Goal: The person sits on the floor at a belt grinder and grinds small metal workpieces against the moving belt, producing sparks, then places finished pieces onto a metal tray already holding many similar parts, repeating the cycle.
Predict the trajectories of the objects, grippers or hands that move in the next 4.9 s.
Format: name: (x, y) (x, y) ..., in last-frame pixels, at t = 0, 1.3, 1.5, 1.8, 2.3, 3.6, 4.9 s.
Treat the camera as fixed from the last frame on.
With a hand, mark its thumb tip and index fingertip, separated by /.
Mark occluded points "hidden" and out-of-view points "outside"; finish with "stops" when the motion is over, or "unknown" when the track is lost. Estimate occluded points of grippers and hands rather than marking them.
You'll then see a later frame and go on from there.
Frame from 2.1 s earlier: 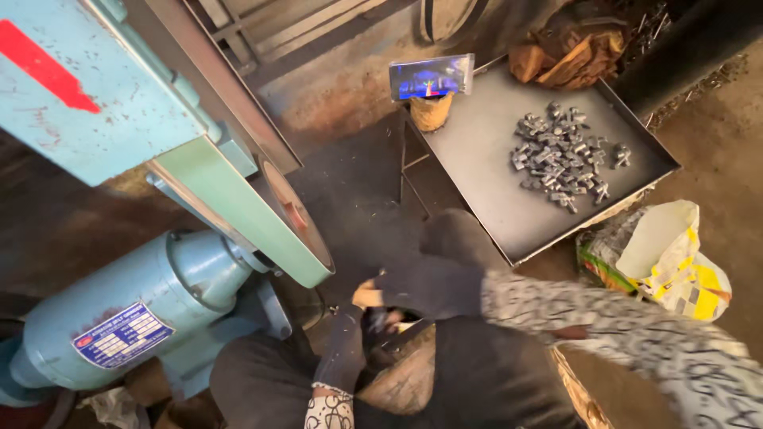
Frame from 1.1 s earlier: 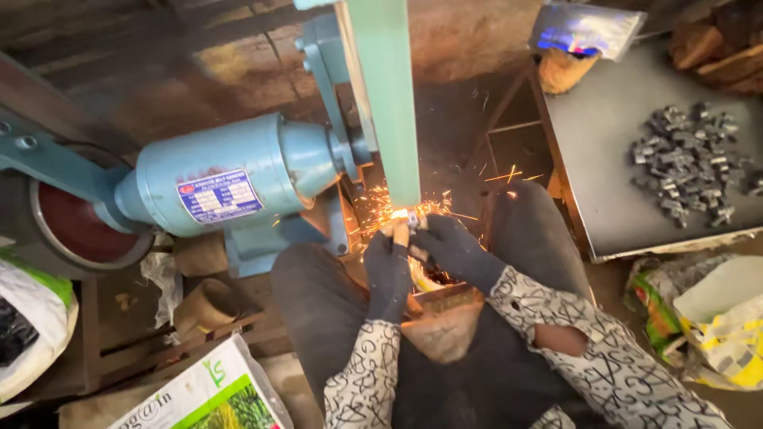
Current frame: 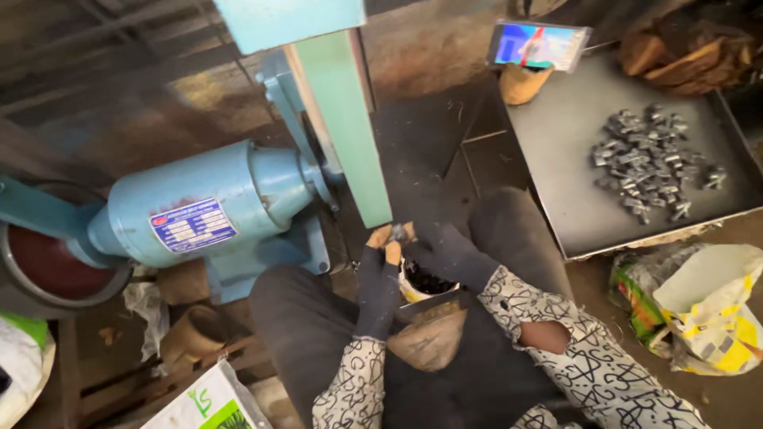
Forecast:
small metal cross-shaped workpiece: (397, 232) (404, 233) (399, 243) (397, 234) (404, 222) (566, 127) (566, 127)
small metal cross-shaped workpiece: (714, 176) (714, 176) (714, 176) (714, 176) (714, 176) (668, 164) (385, 265)
left hand: (395, 244)/(392, 232) (388, 234)/(398, 235) (387, 248)/(386, 240) (385, 244)/(385, 237) (394, 231)/(401, 232) (425, 281)/(415, 274) (373, 253)/(389, 252)
right hand: (406, 245)/(403, 233) (419, 241)/(411, 231) (409, 253)/(406, 242) (403, 240)/(397, 242) (411, 219)/(406, 221) (678, 150)/(695, 146) (380, 273)/(383, 280)

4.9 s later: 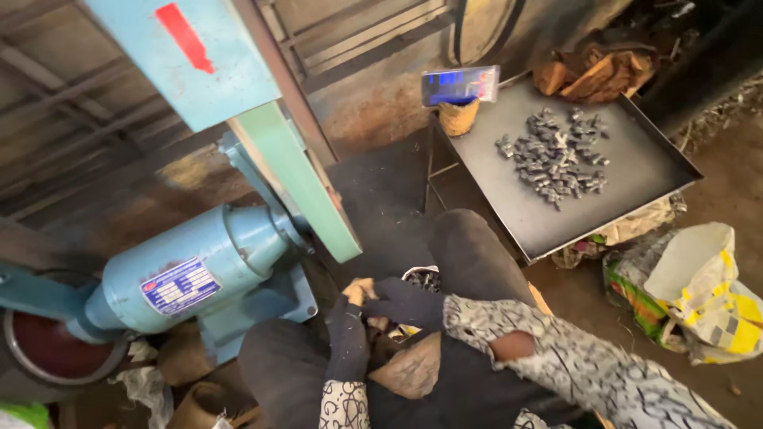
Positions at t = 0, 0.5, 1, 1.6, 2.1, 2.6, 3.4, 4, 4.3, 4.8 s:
small metal cross-shaped workpiece: (505, 147) (505, 147) (505, 147) (505, 147) (505, 147) (505, 147) (505, 147) (505, 147) (505, 147) (466, 159)
small metal cross-shaped workpiece: (368, 298) (363, 267) (369, 265) (374, 258) (367, 273) (371, 262) (374, 275) (376, 256) (377, 252) hidden
left hand: (355, 288)/(370, 285) (356, 276)/(364, 268) (362, 273)/(364, 266) (371, 273)/(372, 277) (363, 277)/(370, 268) (367, 268)/(373, 270) (371, 283)/(364, 272) (370, 269)/(375, 265) (369, 272)/(374, 271) (405, 283)/(403, 284)
right hand: (362, 305)/(368, 312) (371, 281)/(367, 282) (376, 279)/(376, 282) (379, 269)/(376, 271) (374, 277)/(366, 281) (382, 265)/(390, 268) (381, 275)/(381, 281) (382, 254)/(380, 257) (383, 259)/(381, 252) (462, 160)/(462, 148)

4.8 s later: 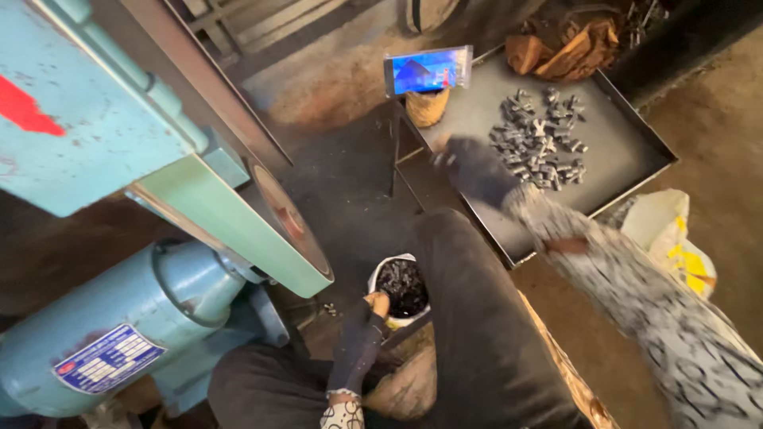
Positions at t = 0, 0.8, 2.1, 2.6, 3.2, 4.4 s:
small metal cross-shaped workpiece: (439, 155) (338, 288) (346, 277) (343, 289) (356, 271) (343, 278)
left hand: (383, 296)/(380, 293) (327, 301)/(329, 289) (346, 291)/(347, 278) (337, 296)/(338, 284) (347, 283)/(349, 281) (339, 287)/(345, 281)
right hand: (435, 157)/(434, 143) (345, 306)/(340, 308) (357, 289)/(350, 282) (352, 294)/(349, 301) (366, 278)/(364, 276) (351, 279)/(351, 281)

